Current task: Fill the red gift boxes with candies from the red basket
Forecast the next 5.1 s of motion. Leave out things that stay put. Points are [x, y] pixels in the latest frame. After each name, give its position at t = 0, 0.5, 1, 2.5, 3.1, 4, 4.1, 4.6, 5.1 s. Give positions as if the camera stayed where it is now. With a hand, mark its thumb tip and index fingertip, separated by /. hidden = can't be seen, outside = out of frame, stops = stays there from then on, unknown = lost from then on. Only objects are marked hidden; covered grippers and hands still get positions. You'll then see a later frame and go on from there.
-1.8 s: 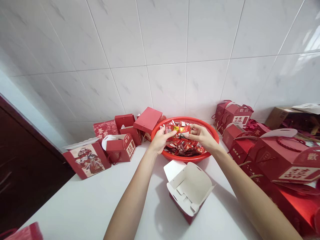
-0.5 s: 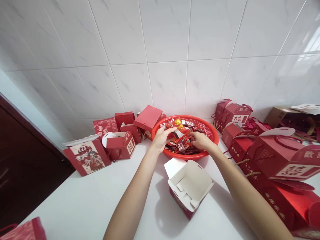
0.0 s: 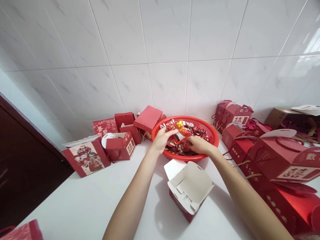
red gift box with petal flaps and white interior: [189, 189] [189, 189] [189, 189] [196, 203] [196, 201] [194, 207] [196, 205] [190, 189] [187, 187]
handful of red and yellow wrapped candies: [177, 127] [178, 127] [185, 139] [193, 205] hidden hidden hidden hidden hidden
small red candy packet: [184, 141] [195, 120] [188, 190] hidden hidden hidden hidden hidden hidden
left hand: [180, 130]/[178, 128] [180, 131]/[177, 129] [185, 141]/[184, 137] [196, 195]/[186, 186] [195, 198]/[197, 175] [198, 206]/[190, 194] [198, 205]/[189, 193] [191, 184]/[188, 181] [190, 181]/[187, 177]
right hand: [190, 146]/[187, 148] [198, 119]/[201, 120] [192, 138]/[195, 133] [202, 185]/[200, 171] unknown

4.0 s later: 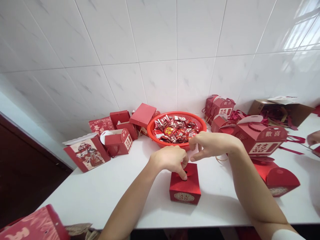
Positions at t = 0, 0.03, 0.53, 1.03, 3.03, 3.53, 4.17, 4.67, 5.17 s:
red gift box with petal flaps and white interior: [185, 183] [187, 182] [182, 172] [180, 170] hidden hidden hidden hidden hidden
red double-happiness gift box with cord handles: [118, 142] [118, 142] [118, 142] [118, 142] [118, 142] [118, 142] [141, 154] [160, 182] [173, 169]
left hand: [186, 180]/[180, 172] [187, 179]/[179, 171] [181, 165]/[179, 163] [181, 163]/[178, 161] [175, 149]/[176, 141] [152, 125]/[151, 120] [146, 139]/[141, 143] [160, 158]/[162, 165] [167, 163]/[160, 173]
right hand: [190, 161]/[193, 154] [190, 161]/[193, 154] [181, 174]/[182, 151] [182, 179]/[175, 147] unknown

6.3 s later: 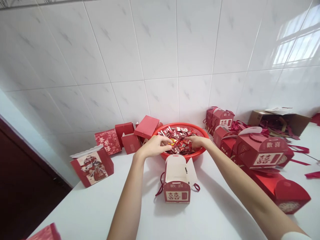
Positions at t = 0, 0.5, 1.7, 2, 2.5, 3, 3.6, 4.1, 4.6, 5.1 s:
handful of red and white wrapped candies: hidden [178, 136] [171, 140] [170, 139] [174, 139] [166, 139] [165, 141] [165, 141] [165, 140] hidden
red candy packet with white print: hidden hidden hidden hidden hidden hidden hidden [180, 137] [178, 176] [178, 176]
left hand: [173, 148]/[174, 145] [176, 143]/[177, 139] [173, 137]/[173, 139] [172, 137]/[172, 138] [180, 139]/[175, 140] [167, 136]/[167, 137] [168, 137]/[168, 134] [169, 130]/[171, 135] [168, 126]/[175, 133] [189, 150]/[193, 151]
right hand: [194, 148]/[184, 140] [179, 136]/[180, 132] [180, 152]/[182, 152] [180, 142]/[181, 146] [177, 142]/[179, 145] [183, 150]/[181, 149] [177, 145]/[179, 144] [179, 141]/[181, 142] [174, 156]/[175, 158] [187, 144]/[187, 149]

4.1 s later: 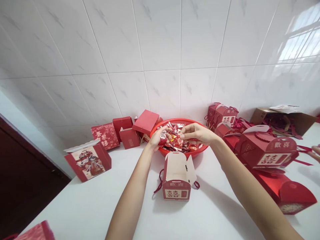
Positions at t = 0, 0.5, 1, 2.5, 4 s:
red double-happiness gift box with cord handles: [177, 179] [177, 179] [177, 179] [179, 186] [178, 188]
red candy packet with white print: [181, 133] [178, 176] [178, 176] hidden hidden
left hand: [169, 126]/[171, 131] [169, 122]/[176, 129] [191, 148]/[195, 149] [173, 168]/[167, 171] [180, 174]/[174, 171]
right hand: [180, 138]/[182, 139] [175, 154]/[176, 156] [189, 141]/[188, 146] [184, 181]/[188, 168] [169, 187]/[175, 169]

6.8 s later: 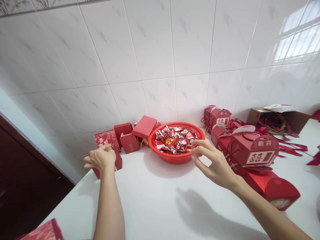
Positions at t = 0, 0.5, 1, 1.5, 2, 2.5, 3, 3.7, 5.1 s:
red gift box with wedding couple illustration: [106, 162] [110, 158] [143, 160] [165, 173] stops
left hand: [109, 148]/[110, 146] [110, 147]/[109, 142] [132, 146]/[134, 146] [161, 154]/[160, 155] [162, 147]/[162, 146] [171, 145]/[170, 145] [172, 156]/[176, 152] [178, 149]/[174, 148] [171, 138]/[166, 141]
right hand: [195, 156]/[192, 157] [192, 158]/[189, 161] [179, 161]/[175, 156] [175, 164]/[169, 160] [184, 150]/[183, 145] [182, 155]/[179, 151] [178, 139]/[181, 136] [178, 133]/[179, 130] [173, 143]/[176, 138]

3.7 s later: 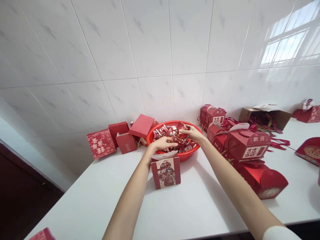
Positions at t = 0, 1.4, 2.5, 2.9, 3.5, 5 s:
bunch of red and gold wrapped candies: [178, 137] [172, 138] [174, 139] [174, 140] [175, 140] [171, 138]
left hand: [179, 147]/[174, 147] [171, 137]/[166, 140] [173, 138]/[171, 141] [172, 140]/[173, 139] [175, 139]/[174, 138] [167, 138]/[167, 134]
right hand: [177, 131]/[179, 129] [173, 142]/[175, 137] [176, 145]/[175, 136] [175, 143]/[180, 139] [177, 143]/[178, 140] [178, 137]/[178, 133]

